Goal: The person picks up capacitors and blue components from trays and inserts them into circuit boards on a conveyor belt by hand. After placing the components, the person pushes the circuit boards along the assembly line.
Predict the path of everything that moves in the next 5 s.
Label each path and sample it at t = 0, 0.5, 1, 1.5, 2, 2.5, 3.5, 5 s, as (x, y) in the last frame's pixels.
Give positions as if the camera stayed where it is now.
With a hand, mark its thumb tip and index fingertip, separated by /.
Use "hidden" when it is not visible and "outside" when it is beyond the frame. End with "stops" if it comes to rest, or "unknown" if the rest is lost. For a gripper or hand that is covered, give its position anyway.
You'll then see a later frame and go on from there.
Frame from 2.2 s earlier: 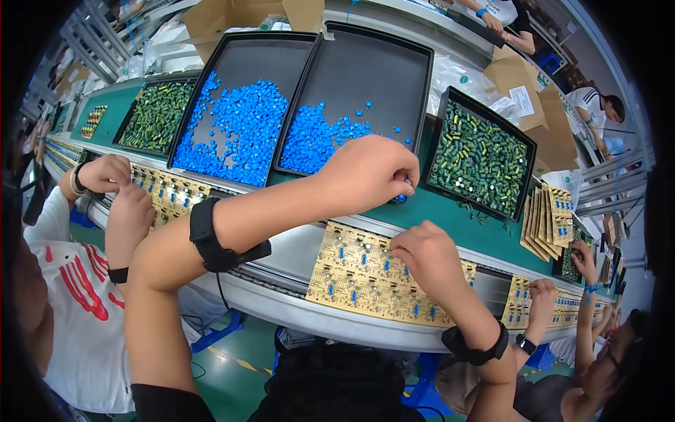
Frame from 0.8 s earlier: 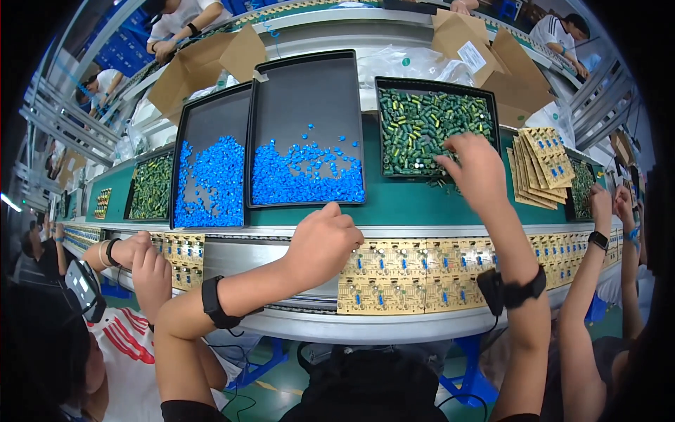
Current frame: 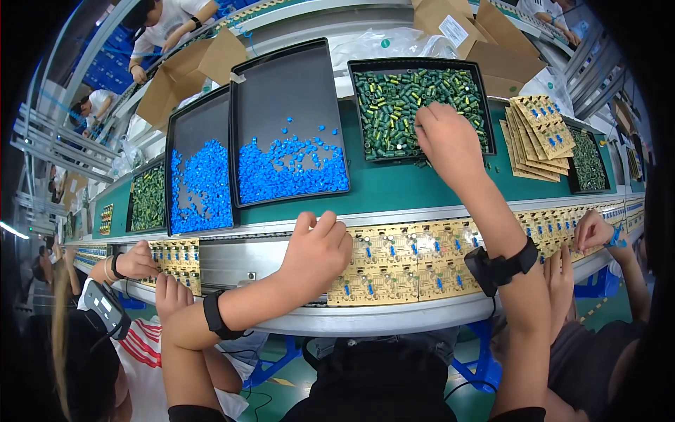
green capacitor: hidden (424, 239) (430, 262) (419, 270) (406, 272) hidden hidden hidden
green capacitor: hidden hidden hidden (418, 148) (402, 162) (363, 232) hidden hidden
left hand: (333, 250)/(340, 242) (383, 178)/(389, 167) (402, 145)/(405, 141) (412, 152)/(421, 147) (399, 171)/(402, 161) (359, 235)/(365, 229) (338, 289)/(343, 284) (347, 232)/(357, 220)
right hand: (422, 129)/(424, 125) (433, 243)/(421, 237) (439, 264)/(432, 259) (421, 273)/(424, 269) (409, 274)/(417, 270) (424, 132)/(431, 117) (409, 125)/(415, 115) (405, 224)/(399, 216)

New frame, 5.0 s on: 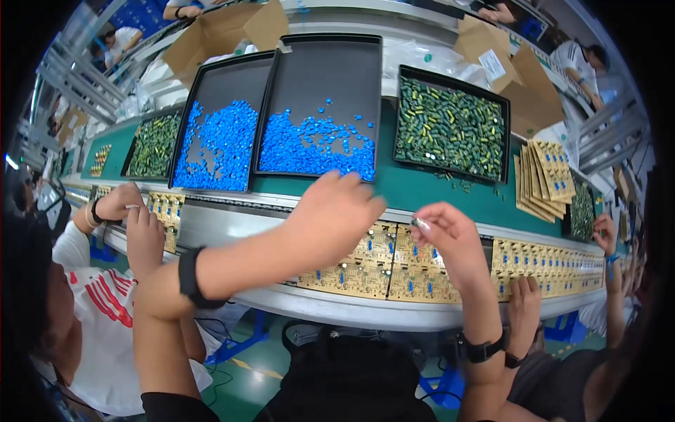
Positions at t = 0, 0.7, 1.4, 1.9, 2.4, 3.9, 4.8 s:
yellow circuit board panel: (348, 261) (348, 261) (348, 261) (348, 261) (348, 261) (265, 241) (252, 234)
green capacitor: (415, 223) (396, 274) hidden hidden hidden hidden hidden
left hand: (363, 220)/(375, 211) (433, 155)/(433, 150) (403, 163)/(405, 156) (345, 202)/(355, 197) (304, 244)/(303, 240) (237, 247)/(230, 245) (422, 198)/(425, 191)
right hand: (422, 225)/(416, 216) (381, 272)/(380, 264) (371, 271)/(368, 265) (434, 198)/(439, 191) (444, 192)/(444, 182) (429, 177)/(433, 178) (452, 198)/(451, 187)

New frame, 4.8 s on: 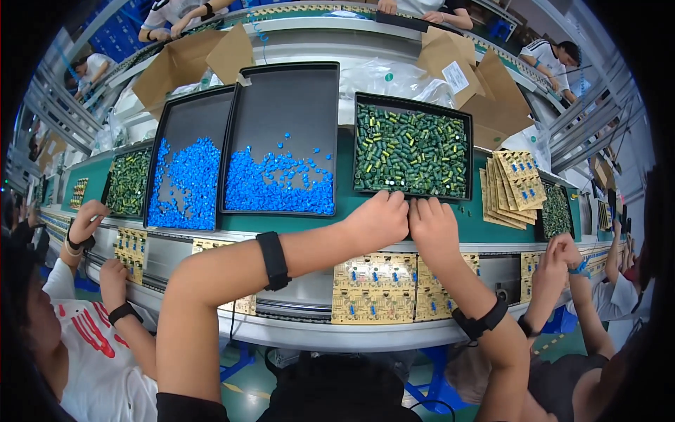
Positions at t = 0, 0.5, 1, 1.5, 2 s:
left hand: (387, 224)/(390, 217) (376, 235)/(370, 238) (333, 259)/(338, 254) (329, 265)/(334, 262) (324, 266)/(333, 261)
right hand: (418, 220)/(416, 209) (415, 218)/(414, 214) (405, 214)/(409, 213) (407, 217)/(410, 214) (406, 220)/(409, 218)

